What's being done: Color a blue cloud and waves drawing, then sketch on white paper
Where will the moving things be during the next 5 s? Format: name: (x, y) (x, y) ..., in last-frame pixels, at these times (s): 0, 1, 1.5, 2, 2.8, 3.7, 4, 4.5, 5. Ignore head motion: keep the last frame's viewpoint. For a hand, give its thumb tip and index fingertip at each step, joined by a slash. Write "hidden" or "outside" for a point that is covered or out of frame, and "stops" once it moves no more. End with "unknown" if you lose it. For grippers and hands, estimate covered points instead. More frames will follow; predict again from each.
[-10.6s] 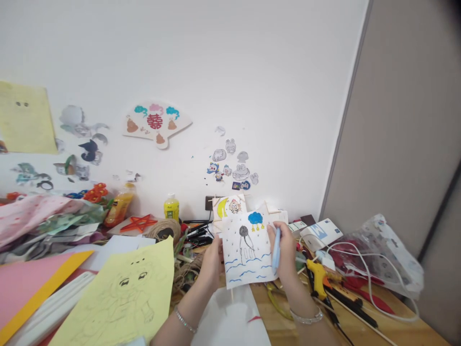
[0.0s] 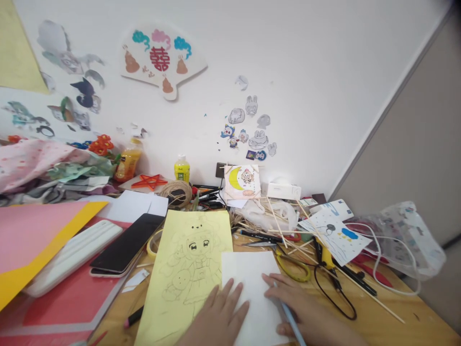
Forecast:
light blue pen: (290, 318) (360, 303) (281, 342) outside outside outside outside outside outside
yellow sheet with girl sketch: (189, 279) hidden hidden (251, 314) stops
blank white paper: (256, 296) (293, 247) (224, 329) (245, 326) (254, 337) (251, 337) (251, 335) (266, 332) (266, 307)
right hand: (278, 338)/(265, 300) (319, 258)/(313, 255) outside/(251, 318) outside/(265, 320) outside/(274, 337) outside/(265, 335) outside/(267, 331) outside outside/(272, 343)

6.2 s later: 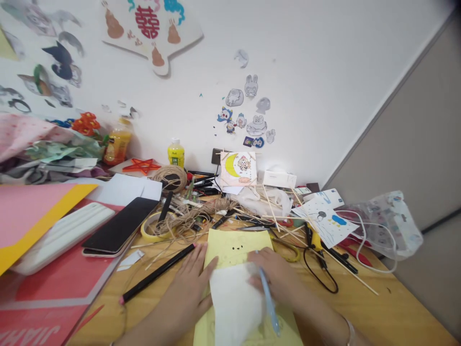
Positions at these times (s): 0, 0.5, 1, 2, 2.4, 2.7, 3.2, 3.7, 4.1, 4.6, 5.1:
light blue pen: hidden (306, 312) (291, 305) (265, 292) (265, 291) (261, 290) (258, 286) (257, 297) (261, 294) (278, 300) (261, 287)
yellow sheet with girl sketch: (241, 288) (241, 288) (241, 288) (224, 261) (230, 264) (231, 267) (231, 267) (231, 267) (231, 267) (227, 275) (189, 260)
blank white paper: hidden (263, 310) (257, 298) (246, 275) (243, 268) (240, 267) (237, 265) (241, 268) (243, 270) (261, 280) (253, 273)
left hand: (203, 291)/(216, 260) (217, 295)/(225, 269) (222, 306)/(244, 286) (228, 318)/(228, 271) (211, 329)/(230, 267) (212, 310)/(232, 276) (212, 316)/(227, 272) (206, 340)/(237, 290) (207, 336)/(224, 273) (205, 275)/(219, 260) (157, 244)/(175, 228)

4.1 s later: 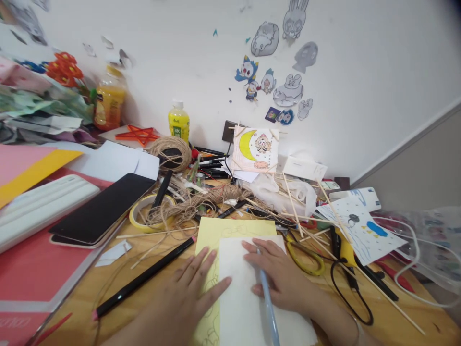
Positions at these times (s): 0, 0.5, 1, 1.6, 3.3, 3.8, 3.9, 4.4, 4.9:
light blue pen: (268, 299) (293, 317) (277, 302) (344, 284) (301, 270) (255, 251) (251, 243) (240, 227) (240, 227)
yellow sheet with girl sketch: (236, 274) (234, 284) (186, 267) (158, 254) stops
blank white paper: (258, 291) (276, 301) (267, 293) (274, 300) (259, 287) (263, 294) stops
left hand: outside/(229, 279) (205, 280)/(224, 261) (146, 237)/(171, 217) (251, 324)/(262, 312) (225, 317)/(244, 276) (230, 305)/(248, 286) (230, 309)/(244, 279) unknown
right hand: (253, 294)/(243, 262) (282, 313)/(267, 284) (266, 297)/(252, 271) (289, 258)/(274, 253) (269, 253)/(262, 254) (261, 247)/(260, 222) (260, 244)/(258, 220) unknown

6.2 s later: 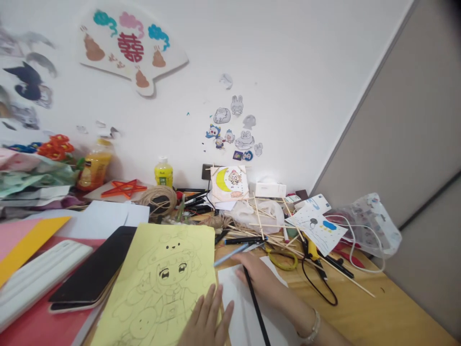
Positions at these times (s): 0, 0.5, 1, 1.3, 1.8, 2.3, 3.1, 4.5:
black pencil: (256, 305) (288, 293) (287, 299) (287, 288) (286, 278) (281, 278) (278, 277) (289, 282)
left hand: (214, 324)/(232, 303) (226, 337)/(236, 300) (228, 330)/(240, 308) (230, 329)/(240, 307) (232, 345)/(238, 307) outside/(240, 307) outside/(241, 309) outside/(240, 313)
right hand: (238, 270)/(228, 261) (253, 267)/(247, 270) (249, 270)/(246, 273) (249, 270)/(245, 273) (252, 270)/(257, 282) (248, 271)/(256, 284) (253, 267)/(260, 285) (254, 267)/(255, 277)

